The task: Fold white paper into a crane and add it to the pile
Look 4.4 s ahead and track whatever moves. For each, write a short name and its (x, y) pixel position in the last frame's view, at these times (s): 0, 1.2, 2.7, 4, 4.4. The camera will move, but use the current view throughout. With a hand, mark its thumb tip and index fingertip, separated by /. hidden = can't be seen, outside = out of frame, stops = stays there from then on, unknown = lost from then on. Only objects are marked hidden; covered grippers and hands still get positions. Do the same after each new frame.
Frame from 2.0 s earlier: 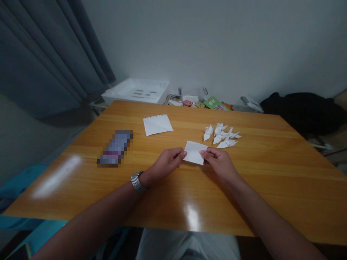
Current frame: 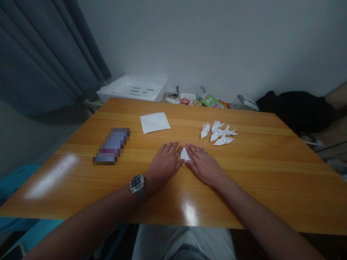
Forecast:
left hand: (183, 160)/(183, 147) (185, 161)/(182, 149) (181, 163)/(183, 153) (182, 162)/(183, 150) (179, 159)/(176, 148)
right hand: (187, 162)/(184, 147) (193, 161)/(189, 150) (191, 164)/(184, 157) (193, 156)/(191, 157) (198, 149)/(198, 151)

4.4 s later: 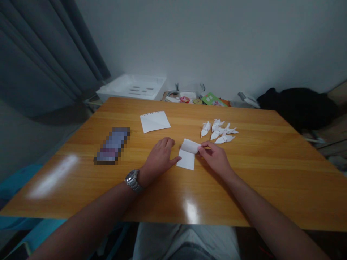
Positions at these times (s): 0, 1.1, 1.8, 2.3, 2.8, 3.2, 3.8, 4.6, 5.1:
left hand: (180, 157)/(176, 147) (182, 166)/(188, 155) (184, 164)/(185, 152) (183, 161)/(186, 153) (184, 165)/(188, 158) (186, 172)/(191, 164) (187, 174)/(191, 166) (185, 172)/(193, 162) (186, 172)/(192, 162)
right hand: (199, 148)/(199, 150) (193, 158)/(187, 151) (192, 160)/(188, 153) (193, 167)/(188, 156) (200, 158)/(196, 158) (202, 153)/(200, 155) (198, 152)/(198, 152) (194, 149)/(194, 151) (194, 149)/(194, 150)

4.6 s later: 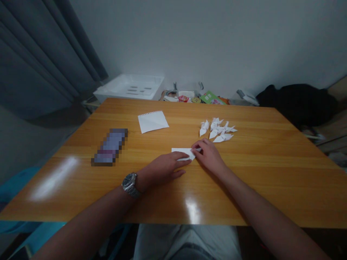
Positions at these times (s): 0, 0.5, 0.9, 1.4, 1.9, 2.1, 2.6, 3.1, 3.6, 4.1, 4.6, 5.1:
folded white paper: (185, 154) (185, 154) (185, 153) (185, 153) (182, 148) stops
left hand: (185, 172)/(192, 162) (185, 172)/(191, 162) (184, 172)/(192, 162) (184, 172)/(192, 162) (182, 167)/(188, 157) (182, 167)/(188, 156) (182, 167)/(188, 157) (182, 167)/(188, 157) (182, 168)/(188, 158) stops
right hand: (193, 149)/(193, 150) (193, 149)/(193, 149) (193, 149)/(193, 150) (192, 148)/(193, 150) (196, 150)/(191, 146) (194, 160)/(187, 153) (194, 160)/(187, 154) (198, 150)/(193, 142) (202, 146)/(198, 138) (194, 166)/(187, 150) (194, 160)/(190, 146) (196, 154)/(194, 142)

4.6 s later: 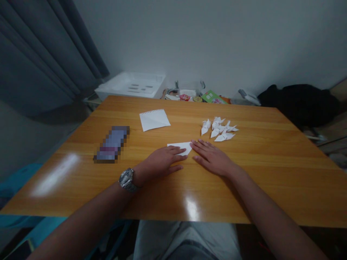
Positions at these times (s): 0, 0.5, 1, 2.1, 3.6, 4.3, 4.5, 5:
folded white paper: (183, 147) (183, 147) (183, 147) (180, 144) (190, 144) (188, 152) stops
left hand: (182, 168)/(188, 158) (182, 168)/(188, 158) (183, 168)/(187, 158) (179, 152)/(181, 152) (182, 147)/(180, 145) (181, 153)/(181, 151) (183, 155)/(183, 151) (183, 161)/(184, 152)
right hand: (195, 158)/(191, 145) (196, 153)/(194, 141) (196, 153)/(193, 141) (193, 159)/(187, 154) (196, 150)/(195, 149) (193, 152)/(191, 147) stops

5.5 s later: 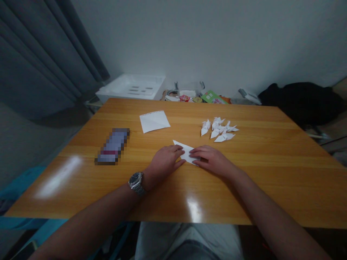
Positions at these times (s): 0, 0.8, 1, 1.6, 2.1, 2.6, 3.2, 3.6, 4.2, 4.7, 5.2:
left hand: (184, 161)/(185, 153) (185, 158)/(185, 154) (185, 158)/(185, 154) (188, 169)/(192, 162) (189, 170)/(193, 164) (189, 173)/(194, 163) (188, 173)/(194, 163) (189, 173)/(195, 163) (188, 173)/(195, 162) (187, 169)/(192, 157) (185, 168)/(190, 156)
right hand: (195, 161)/(189, 159) (199, 166)/(192, 160) (199, 162)/(195, 163) (200, 152)/(198, 152) (198, 151)/(198, 150) stops

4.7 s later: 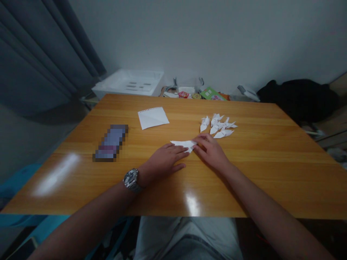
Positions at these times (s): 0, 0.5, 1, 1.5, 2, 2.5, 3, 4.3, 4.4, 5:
left hand: (185, 166)/(190, 154) (184, 164)/(188, 152) (183, 164)/(187, 153) (183, 165)/(187, 153) (182, 165)/(187, 154) (182, 165)/(187, 155) (183, 168)/(187, 154) (175, 151)/(178, 138) (174, 150)/(177, 137) (181, 158)/(184, 146)
right hand: (195, 146)/(192, 142) (193, 158)/(186, 152) (201, 145)/(196, 139) (199, 148)/(194, 140) (193, 165)/(187, 149) (195, 155)/(189, 144) (197, 148)/(196, 137) (189, 165)/(183, 149) (189, 165)/(183, 149) (191, 158)/(184, 146)

